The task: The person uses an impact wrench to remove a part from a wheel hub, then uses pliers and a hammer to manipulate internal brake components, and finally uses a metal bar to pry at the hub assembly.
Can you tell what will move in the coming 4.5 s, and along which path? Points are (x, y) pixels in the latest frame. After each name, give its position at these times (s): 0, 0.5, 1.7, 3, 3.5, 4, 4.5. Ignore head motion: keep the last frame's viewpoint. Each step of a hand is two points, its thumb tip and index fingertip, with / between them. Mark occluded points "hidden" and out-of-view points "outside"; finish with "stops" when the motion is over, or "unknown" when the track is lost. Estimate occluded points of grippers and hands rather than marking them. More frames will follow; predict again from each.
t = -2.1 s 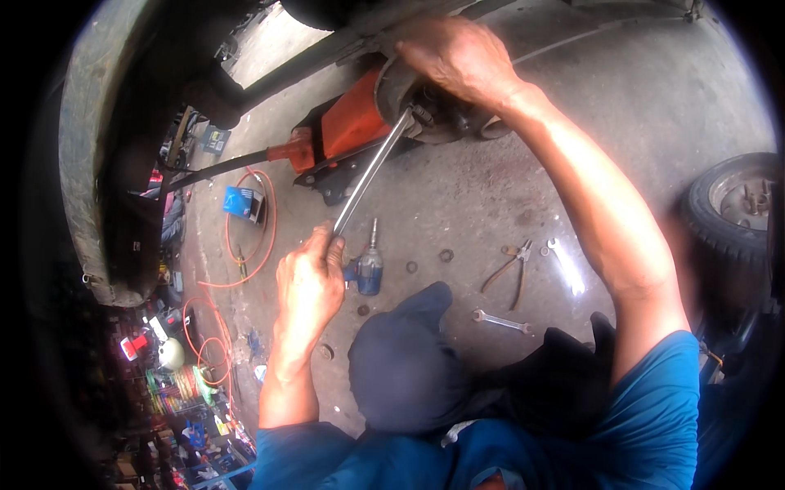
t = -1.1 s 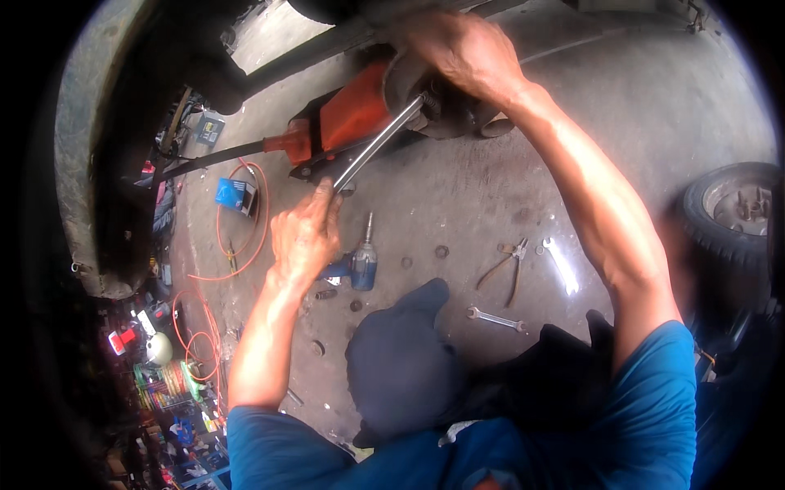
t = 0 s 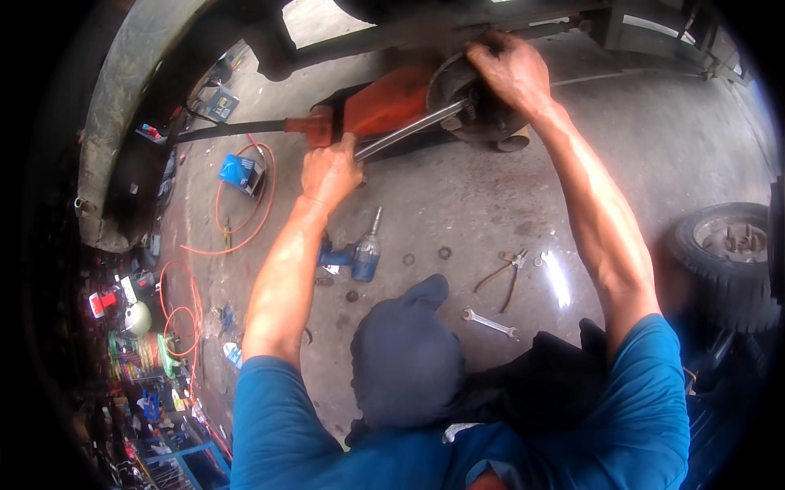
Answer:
flat steel pry bar: (400, 134) (406, 128) hidden (433, 247) (423, 248) stops
curved rusty brake shoe: hidden hidden hidden (522, 120) (534, 120) (558, 124) (516, 295)
left hand: (354, 159)/(351, 144) (364, 146)/(363, 137) (413, 222)/(410, 221) (419, 271)/(413, 266) (410, 276)/(404, 269) (411, 277)/(405, 270) (414, 275)/(409, 272)
right hand: (469, 46)/(479, 41) (474, 43)/(489, 40) (515, 138)/(512, 145) (526, 128)/(551, 116) (537, 131)/(554, 116) (571, 126)/(579, 101) (527, 283)/(537, 270)

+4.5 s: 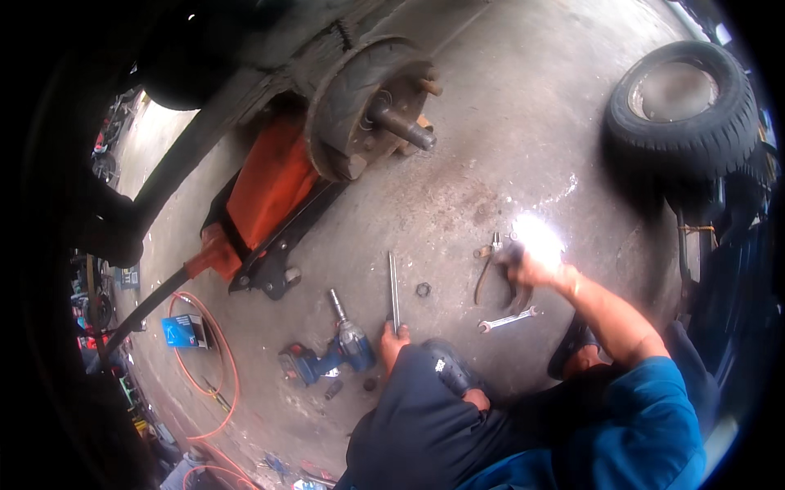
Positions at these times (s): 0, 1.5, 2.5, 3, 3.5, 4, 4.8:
curved dark brake shoe: (350, 86) (367, 75) (364, 81) (382, 66) (513, 112) (514, 318) (514, 318)
left hand: (405, 326)/(399, 325) (350, 141)/(324, 122) (359, 157)/(343, 109) (349, 137)/(336, 92) (447, 155)/(463, 115) (463, 315)/(457, 300) (408, 339)/(395, 330)
right hand: (514, 263)/(514, 244) (424, 76)/(426, 48) (421, 78)/(433, 44) (420, 76)/(438, 45) (486, 128)/(497, 108) (478, 198)/(471, 164) (421, 309)/(421, 295)

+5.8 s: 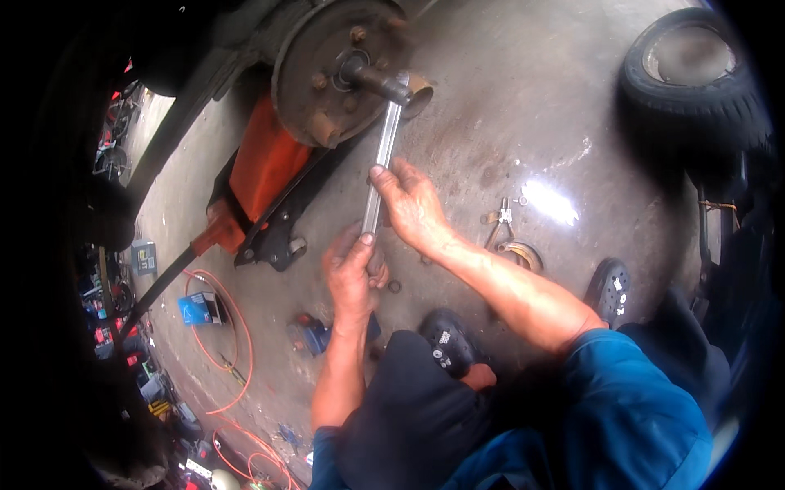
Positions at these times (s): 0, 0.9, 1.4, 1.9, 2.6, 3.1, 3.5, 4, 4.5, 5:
flat steel pry bar: (381, 168) (442, 60) (464, 48) (402, 65) (366, 148) (364, 185) (355, 211) (306, 261) (242, 244) (265, 262)
left hand: (371, 236)/(375, 225) (483, 108)/(479, 98) (479, 187)/(479, 185) (450, 212)/(451, 207) (407, 228)/(422, 223) (403, 232)/(412, 225) (387, 251)/(375, 234) (363, 312)/(310, 285) (248, 332)/(241, 301) (290, 323)/(270, 295)
right hand: (380, 168)/(385, 167) (458, 91)/(464, 87) (476, 94)/(483, 91) (446, 132)/(436, 75) (399, 174)/(396, 146) (385, 212)/(383, 192) (373, 209)/(380, 220) (298, 243)/(303, 231) (217, 248)/(224, 220) (258, 227)/(275, 214)

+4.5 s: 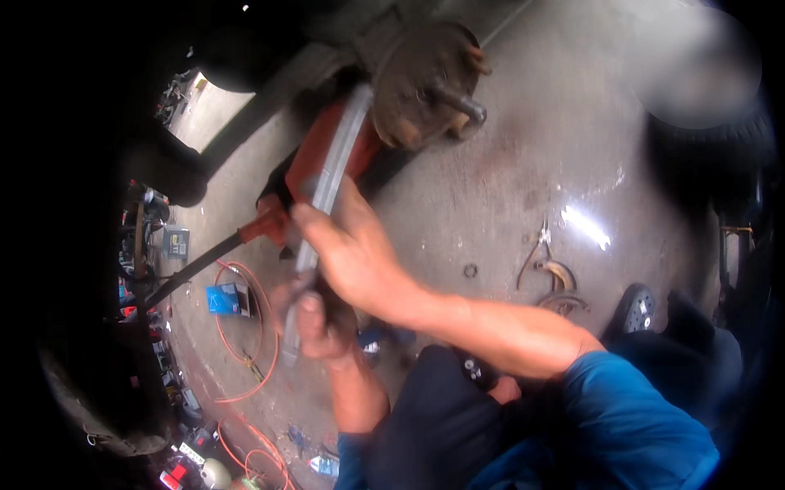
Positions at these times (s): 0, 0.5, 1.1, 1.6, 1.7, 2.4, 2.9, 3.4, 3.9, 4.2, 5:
flat steel pry bar: (319, 220) (348, 237) (371, 205) (400, 252) (396, 245) (383, 246) (427, 209) (465, 160) (450, 194) (476, 151) (502, 143)
left hand: (303, 310)/(298, 281) (349, 304)/(332, 276) (367, 262)/(360, 241) (417, 288)/(410, 272) (408, 281)/(407, 265) (396, 266)/(397, 253) (439, 276)/(425, 243) (469, 231)/(468, 224) (449, 257)/(455, 272) (476, 220)/(478, 226) (486, 276)/(479, 262)
right hand: (295, 218)/(297, 199) (338, 206)/(345, 203) (367, 156)/(357, 173) (402, 190)/(377, 210) (395, 196)/(382, 213) (389, 189)/(389, 186) (417, 174)/(418, 181) (454, 137)/(464, 131) (437, 189)/(448, 184) (466, 159)/(466, 153) (504, 142)/(493, 160)

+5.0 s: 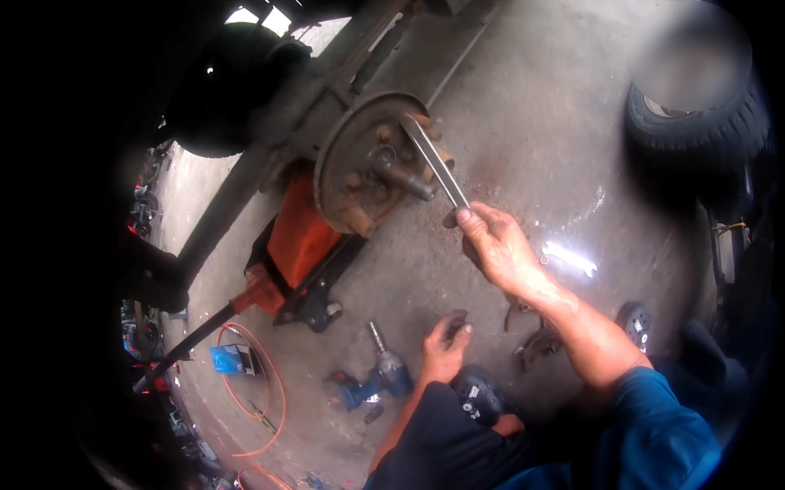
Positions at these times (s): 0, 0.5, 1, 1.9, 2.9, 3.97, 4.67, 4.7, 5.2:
flat steel pry bar: (461, 206) (346, 265) (339, 259) (306, 264) (323, 222) (303, 357) (297, 316) (296, 318) (423, 295)
left hand: (469, 325)/(462, 311) (393, 392)/(336, 360) (339, 372)/(317, 354) (286, 385)/(263, 342) (313, 277)/(285, 242) (301, 426)/(284, 402) (288, 334)/(277, 315) (289, 340)/(279, 322) (449, 378)/(460, 351)
right hand: (461, 208)/(455, 222) (353, 248)/(316, 274) (321, 245)/(321, 264) (310, 209)/(286, 261) (358, 147)/(323, 185) (304, 291)/(299, 319) (377, 258)/(356, 288) (384, 257)/(361, 287) (396, 288)/(398, 292)

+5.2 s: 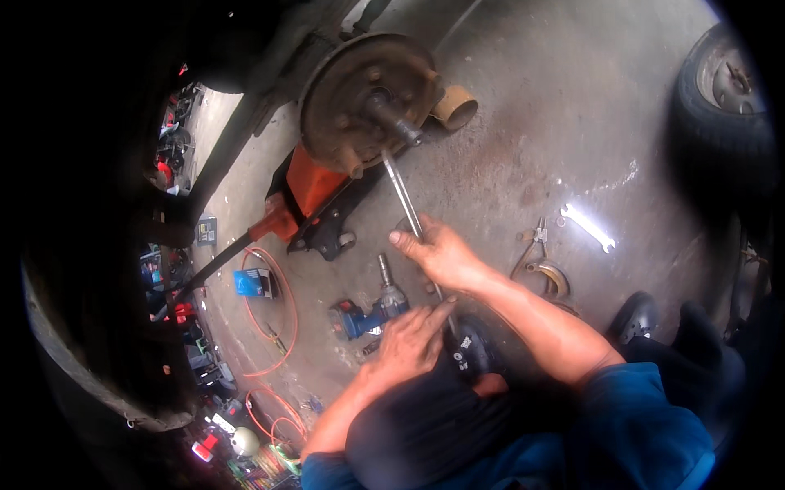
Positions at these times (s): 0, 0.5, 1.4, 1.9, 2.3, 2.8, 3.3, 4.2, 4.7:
flat steel pry bar: (420, 239) (419, 214) (387, 231) (355, 233) (358, 233) (355, 191) (348, 175) (344, 187) (321, 193)
left hand: (436, 327)/(449, 302) (434, 324)/(431, 309) (418, 292)/(418, 281) (382, 293)/(383, 275) (373, 291)/(361, 272) (368, 251)/(359, 234) (359, 248)/(352, 231) (336, 251)/(325, 232) (307, 304)/(295, 275)
right hand: (390, 229)/(398, 232) (404, 206)/(414, 201) (378, 234)/(387, 230) (346, 225)/(349, 240) (352, 222)/(348, 244) (343, 188)/(343, 211) (347, 169)/(333, 214) (342, 156)/(320, 209) (333, 123)/(303, 183)

